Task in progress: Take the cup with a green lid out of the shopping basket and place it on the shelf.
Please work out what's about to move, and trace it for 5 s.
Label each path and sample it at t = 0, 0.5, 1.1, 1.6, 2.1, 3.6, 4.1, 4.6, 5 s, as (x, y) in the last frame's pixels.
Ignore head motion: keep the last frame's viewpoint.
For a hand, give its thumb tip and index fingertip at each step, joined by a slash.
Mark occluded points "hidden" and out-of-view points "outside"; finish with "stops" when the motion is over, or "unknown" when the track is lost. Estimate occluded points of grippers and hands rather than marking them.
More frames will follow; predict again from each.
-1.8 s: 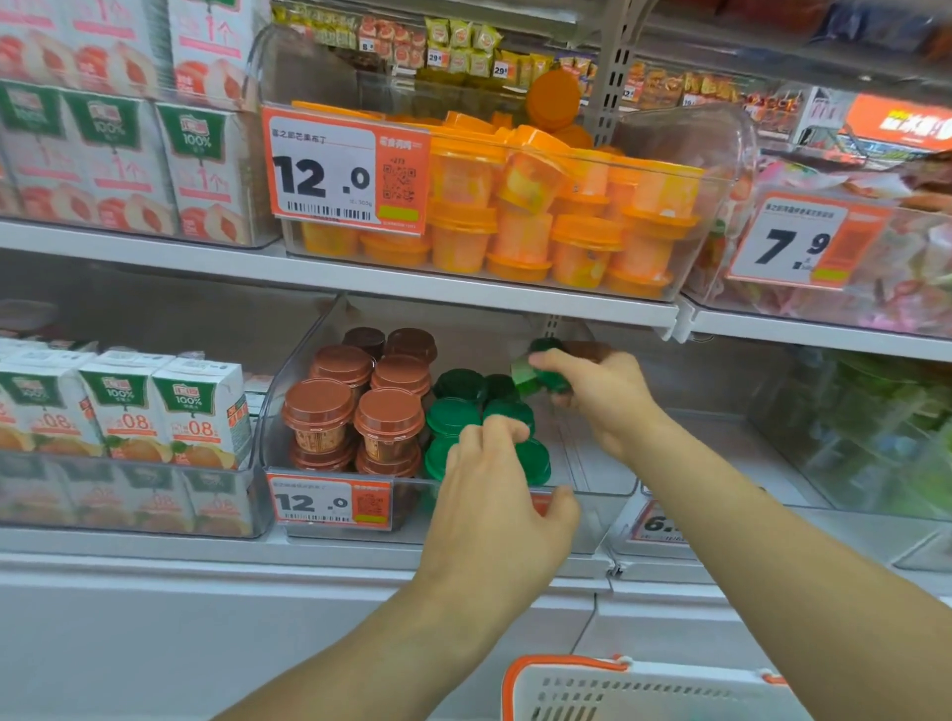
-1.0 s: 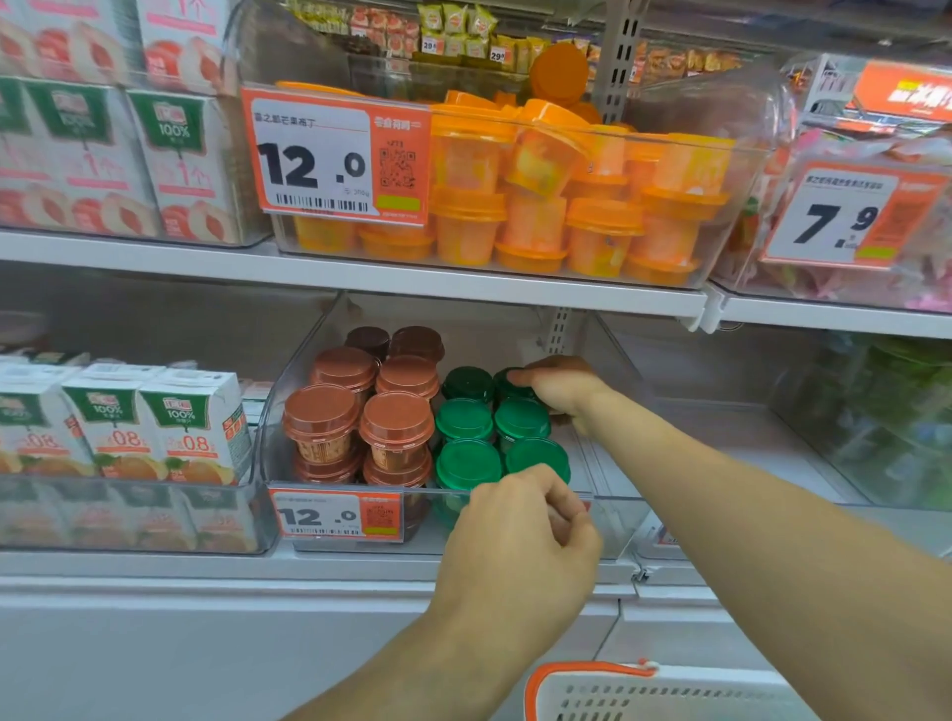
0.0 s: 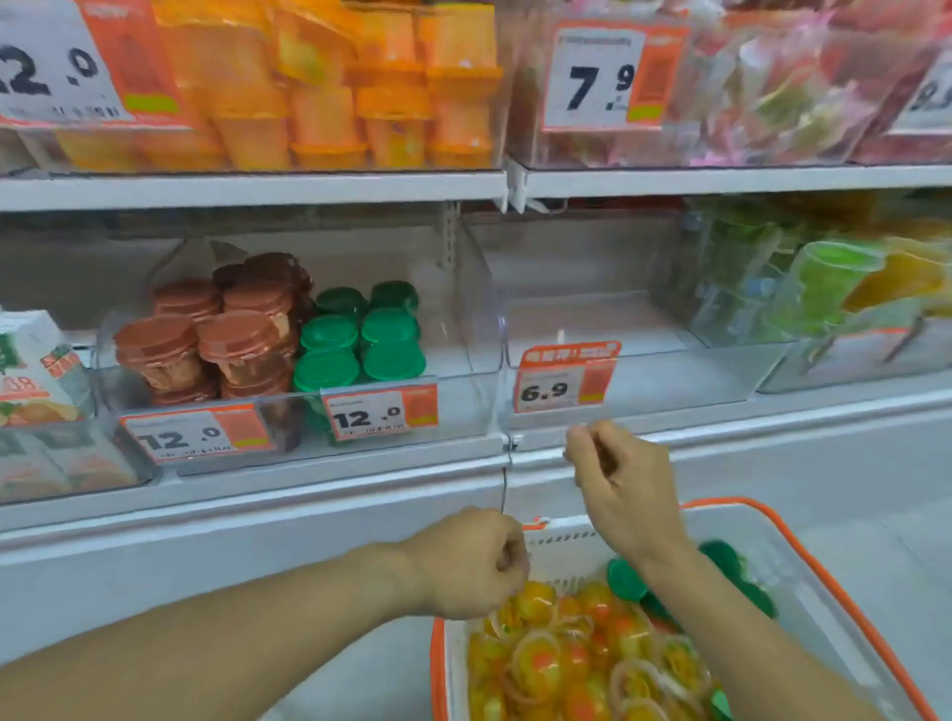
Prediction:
green-lidded jelly cup: hidden (716, 631) (669, 611) (632, 553) (488, 425) (341, 282) stops
green-lidded jelly cup: hidden (675, 598) (648, 595) (571, 569) (377, 489) (312, 457) (308, 392) (374, 295) (389, 255)
left hand: (524, 562)/(517, 570) (661, 615)/(653, 575) (659, 622)/(648, 573) (590, 605)/(579, 552) (400, 485)/(414, 477) (353, 456)/(339, 432) (357, 401)/(312, 367) (376, 385)/(325, 313) (395, 438)/(342, 347)
right hand: (574, 426)/(576, 465) (710, 659)/(725, 621) (669, 625)/(673, 573) (609, 557)/(643, 545) (521, 389)/(456, 406) (312, 286)/(348, 287) (273, 284)/(308, 310) (366, 273)/(374, 282) (372, 241)/(399, 235)

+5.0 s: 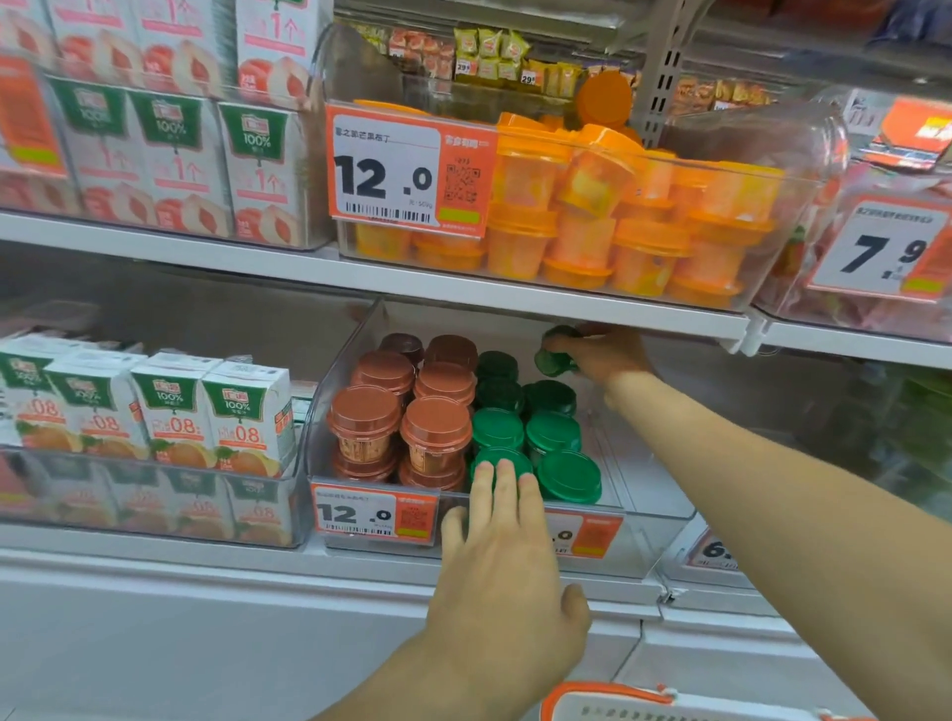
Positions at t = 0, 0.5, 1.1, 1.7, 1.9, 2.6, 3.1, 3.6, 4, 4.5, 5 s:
green-lidded jelly cup: (556, 352) (540, 371) stops
green-lidded jelly cup: outside outside outside outside outside outside outside (844, 628) (645, 448) (616, 499) (627, 526)
green-lidded jelly cup: hidden hidden hidden outside outside outside outside (703, 683) (625, 600) (630, 611) (655, 586)
left hand: (577, 567)/(526, 449) (575, 568)/(530, 449) (627, 570)/(608, 478) outside outside outside outside (731, 647)/(709, 688) (642, 565)/(631, 609) (644, 575)/(633, 607) (679, 564)/(668, 586)
right hand: (543, 336)/(565, 334) (542, 358)/(549, 372) (615, 370)/(607, 377) outside outside outside outside (884, 678)/(807, 568) (651, 478)/(622, 415) (616, 532)/(613, 478) (647, 450)/(619, 452)

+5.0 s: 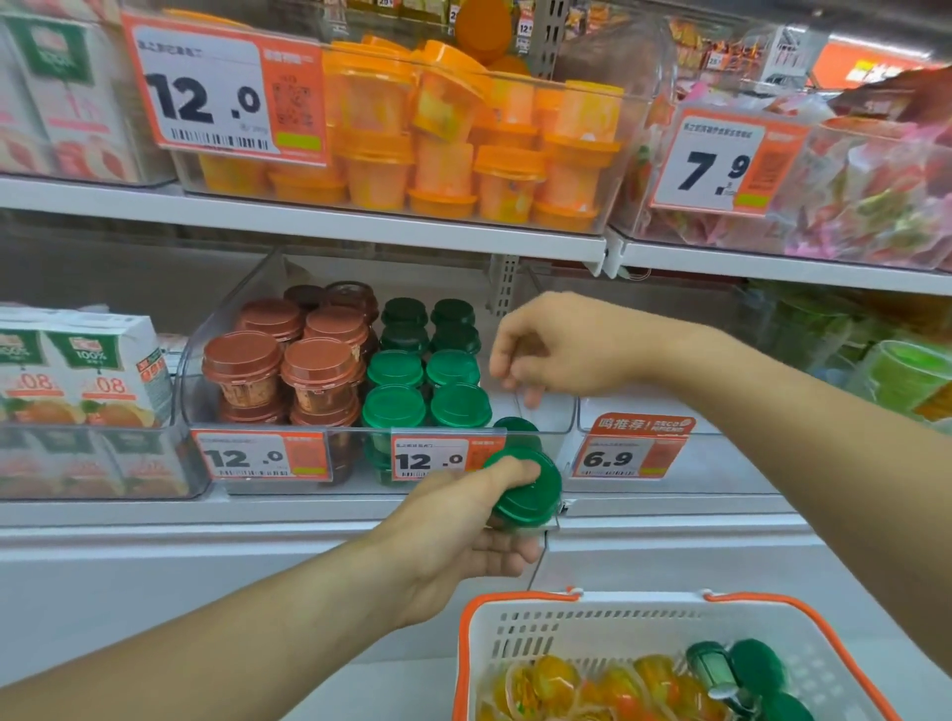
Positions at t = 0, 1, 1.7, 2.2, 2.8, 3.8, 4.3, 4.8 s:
green-lidded jelly cup: (521, 489) (498, 385) (500, 401) stops
green-lidded jelly cup: (785, 711) (785, 711) (785, 711) (785, 711) (785, 711) (793, 719) (774, 708) (667, 671)
green-lidded jelly cup: (711, 669) (711, 669) (711, 669) (711, 669) (711, 669) (712, 693) (713, 708) (631, 676)
left hand: (539, 467)/(538, 489) (576, 587)/(561, 609) (569, 580)/(559, 597) (572, 577)/(562, 594) (590, 653)/(568, 670) (716, 685)/(716, 637) outside/(716, 683) (659, 711)/(645, 661)
right hand: (520, 371)/(496, 376) (503, 409)/(501, 368) (519, 408)/(512, 385) (534, 418)/(509, 383) (732, 592)/(725, 581) outside/(805, 703) outside/(785, 693) (651, 680)/(659, 646)

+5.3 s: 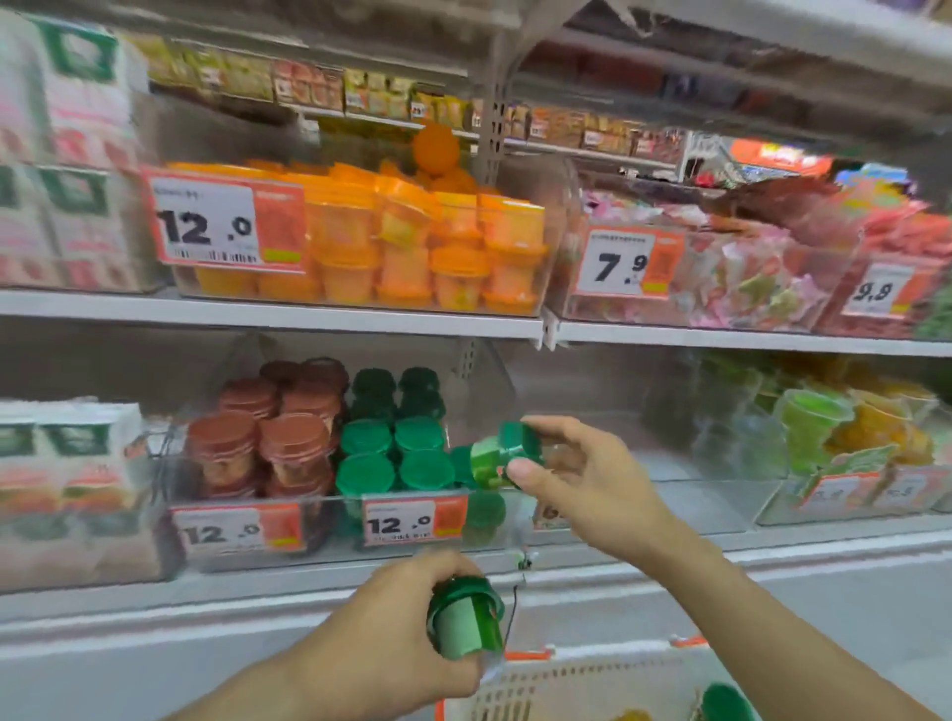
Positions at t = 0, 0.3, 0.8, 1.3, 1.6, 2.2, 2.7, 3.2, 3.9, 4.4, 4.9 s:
green-lidded jelly cup: (504, 455) (467, 408) (454, 420) (459, 433) stops
green-lidded jelly cup: (467, 621) (477, 595) (489, 587) (477, 554) (465, 507) (463, 396) (452, 388) (450, 395) (456, 418) stops
left hand: (502, 651)/(495, 589) (504, 623)/(494, 574) (520, 605)/(507, 550) (506, 575)/(490, 519) (490, 527)/(465, 476) (500, 522)/(505, 513) (516, 552)/(526, 556) (512, 553)/(521, 563) (520, 553)/(528, 559) (523, 555)/(533, 561) (524, 567)/(535, 571)
right hand: (504, 470)/(512, 428) (485, 428)/(464, 390) (462, 424)/(462, 407) (467, 418)/(468, 420) (430, 429)/(447, 449) (469, 419)/(447, 377) (451, 418)/(448, 380) (452, 410)/(450, 388) (460, 434)/(458, 407) (457, 435)/(457, 417) (457, 433)/(461, 419)

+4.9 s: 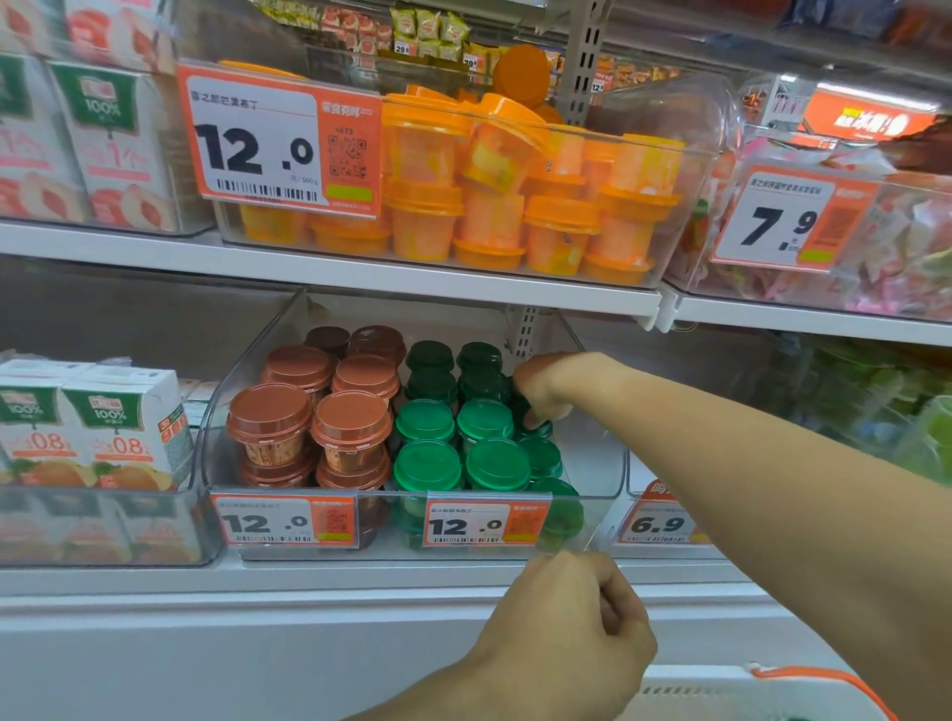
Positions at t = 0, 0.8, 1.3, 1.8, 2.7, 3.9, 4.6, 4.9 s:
green-lidded jelly cup: hidden outside outside outside outside (529, 359) (520, 364) (523, 368)
green-lidded jelly cup: hidden hidden outside outside outside (537, 563) (585, 557) (593, 558)
left hand: (628, 603)/(639, 608) outside outside outside outside (581, 590)/(538, 540) (637, 578)/(584, 519) (640, 581)/(588, 521)
right hand: (525, 422)/(528, 405) outside outside outside outside (535, 375)/(521, 337) (511, 360)/(532, 353) (511, 366)/(531, 349)

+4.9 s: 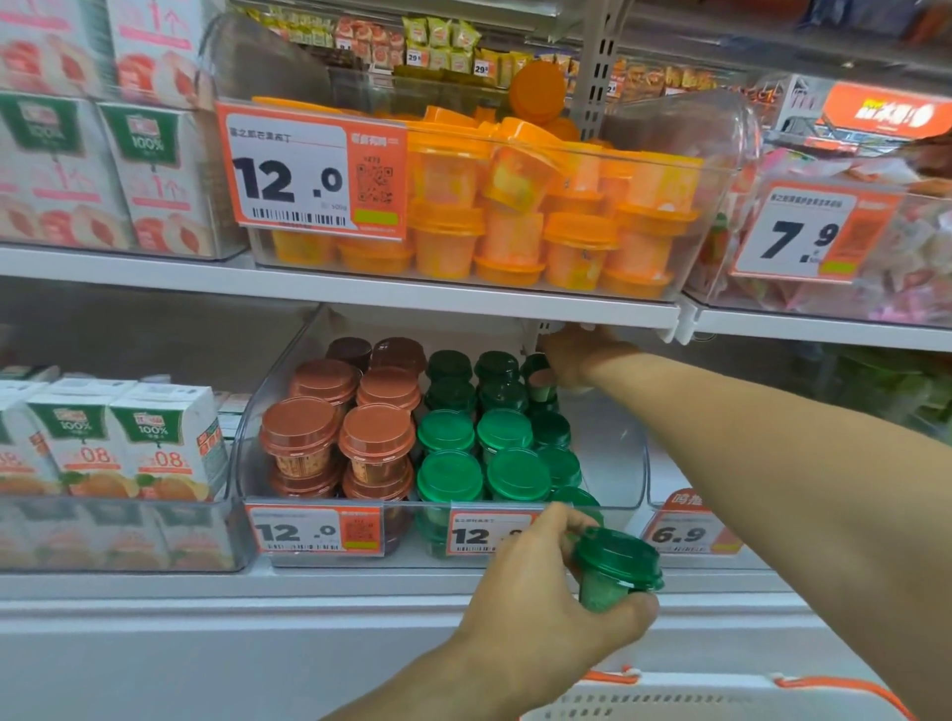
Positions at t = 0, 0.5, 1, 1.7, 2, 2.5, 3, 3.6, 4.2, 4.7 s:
green-lidded jelly cup: (614, 569) (554, 468) (552, 391) (548, 406) (551, 411) (578, 426) hidden hidden hidden hidden
left hand: (662, 593)/(609, 532) (605, 487)/(553, 415) (571, 541)/(545, 446) (556, 560)/(537, 465) (589, 532)/(586, 475) outside outside outside outside outside
right hand: (528, 375)/(547, 357) (571, 471)/(535, 432) (547, 408)/(556, 375) (549, 405)/(557, 386) (566, 389)/(555, 369) outside outside outside outside outside

